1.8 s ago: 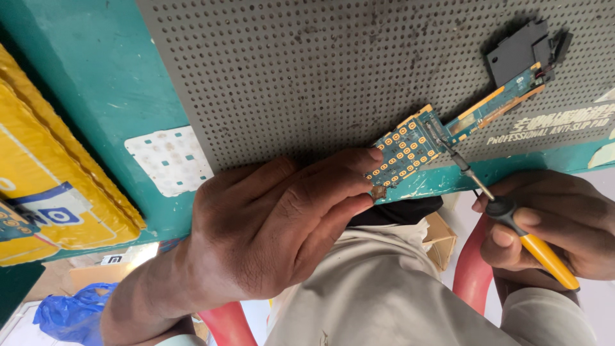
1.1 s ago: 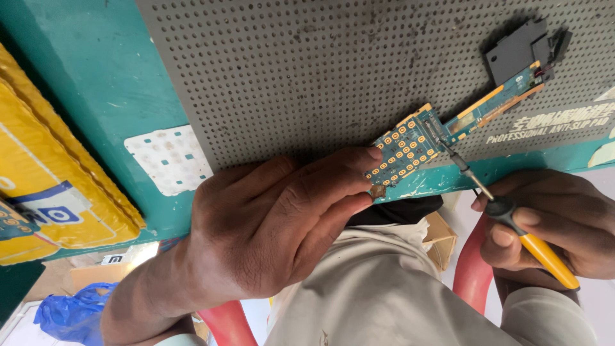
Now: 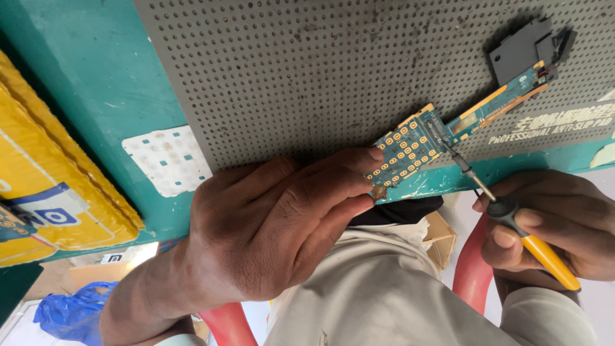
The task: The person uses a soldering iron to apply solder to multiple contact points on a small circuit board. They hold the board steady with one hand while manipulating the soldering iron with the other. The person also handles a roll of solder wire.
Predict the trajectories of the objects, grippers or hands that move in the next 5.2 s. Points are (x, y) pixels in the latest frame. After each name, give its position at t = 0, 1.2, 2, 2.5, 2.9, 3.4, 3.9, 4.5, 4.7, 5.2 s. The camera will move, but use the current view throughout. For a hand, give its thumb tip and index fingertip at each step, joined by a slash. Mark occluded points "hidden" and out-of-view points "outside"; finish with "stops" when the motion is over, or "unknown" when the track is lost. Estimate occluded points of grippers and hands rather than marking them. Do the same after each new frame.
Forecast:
yellow and black soldering iron: (505, 211) (507, 212) (520, 216) (510, 200) (496, 202) (490, 204) (493, 210) stops
green phone keypad circuit board: (443, 133) (445, 133) (449, 142) (464, 139) (460, 137) (459, 135) (457, 132) (454, 128) stops
left hand: (363, 193)/(347, 169) (364, 194)/(353, 168) (363, 199)/(360, 178) (372, 195)/(367, 185) (365, 192)/(362, 175) (367, 198)/(363, 174) (366, 196)/(358, 177) stops
right hand: (496, 221)/(531, 212) (497, 223)/(531, 211) (514, 235)/(545, 221) (497, 204)/(536, 195) (484, 206)/(520, 200) (486, 212)/(514, 202) (483, 216)/(518, 210) (482, 216)/(511, 209) (481, 218)/(513, 211) (481, 217)/(516, 213)

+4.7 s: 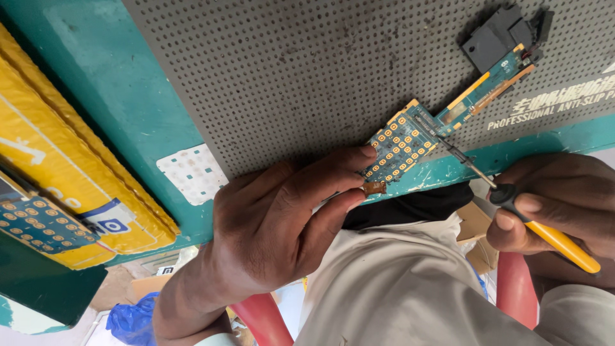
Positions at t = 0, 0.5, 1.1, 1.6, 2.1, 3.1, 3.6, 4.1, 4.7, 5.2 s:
yellow and black soldering iron: (506, 197) (506, 199) (505, 198) (505, 196) (503, 198) (505, 201) (503, 213) (509, 245) (475, 229) (493, 221)
small phone display with amber flex cable: (365, 187) (366, 188) (365, 186) (365, 186) (365, 187) (365, 187) (379, 215) (382, 223) (379, 221) (364, 202)
left hand: (359, 191)/(343, 172) (361, 191)/(346, 173) (357, 190)/(342, 171) (360, 192)/(343, 171) (359, 191)/(342, 170) (358, 192)/(341, 170) (377, 215)/(355, 197) (374, 232)/(355, 213) (380, 225)/(354, 216) (356, 209)/(329, 206)
right hand: (495, 207)/(527, 197) (494, 206)/(528, 199) (493, 206)/(528, 197) (495, 206)/(528, 196) (493, 205)/(521, 195) (492, 212)/(528, 201) (502, 229)/(511, 215) (515, 265)/(518, 236) (483, 247)/(498, 230) (507, 230)/(521, 214)

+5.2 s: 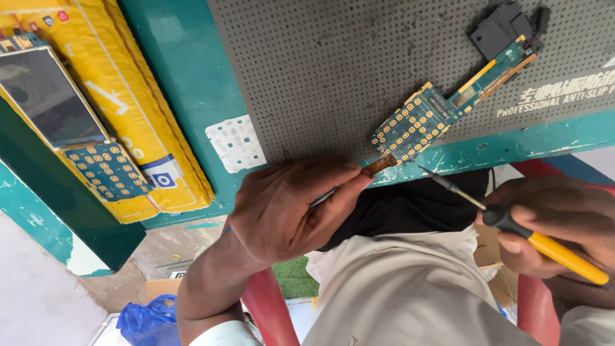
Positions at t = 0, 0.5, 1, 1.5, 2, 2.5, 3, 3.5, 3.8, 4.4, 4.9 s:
yellow and black soldering iron: (499, 217) (521, 182) (507, 192) (509, 189) stops
green phone keypad circuit board: (447, 105) (447, 105) (447, 105) (447, 105) (447, 105) (447, 105) (447, 105) (447, 105) (447, 105) (447, 105) (435, 102)
small phone display with amber flex cable: (371, 170) (366, 167) (364, 161) (363, 159) (362, 159) (363, 161) (362, 160) (362, 161) (363, 162) (365, 163) (369, 149)
left hand: (365, 181)/(340, 167) (358, 177)/(336, 164) (361, 171)/(336, 153) (360, 170)/(335, 152) (359, 171)/(333, 152) (360, 173)/(335, 154) (360, 172)/(335, 154) (358, 172)/(333, 153) (359, 174)/(335, 153) (364, 174)/(339, 154) (367, 157)/(353, 136)
right hand: (513, 228)/(525, 210) (521, 191)/(545, 174) (505, 201)/(526, 187) (509, 199)/(525, 182) (509, 197)/(528, 179) (510, 196)/(530, 180) (510, 196)/(525, 176) (512, 195)/(525, 175) (508, 200)/(522, 181) (512, 196)/(530, 181) (508, 195)/(523, 178)

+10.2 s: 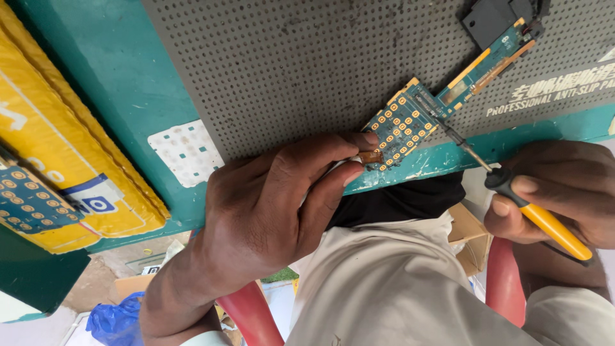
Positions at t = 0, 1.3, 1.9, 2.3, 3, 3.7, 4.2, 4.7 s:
yellow and black soldering iron: (501, 181) (491, 174) (499, 178) (497, 177) (498, 178) (496, 175) (492, 172) (492, 171)
right hand: (502, 192)/(523, 172) (489, 187)/(510, 165) (501, 188)/(522, 172) (497, 187)/(515, 167) (498, 187)/(522, 172) (498, 186)/(516, 166) (495, 189)/(511, 162) (493, 187)/(512, 160)

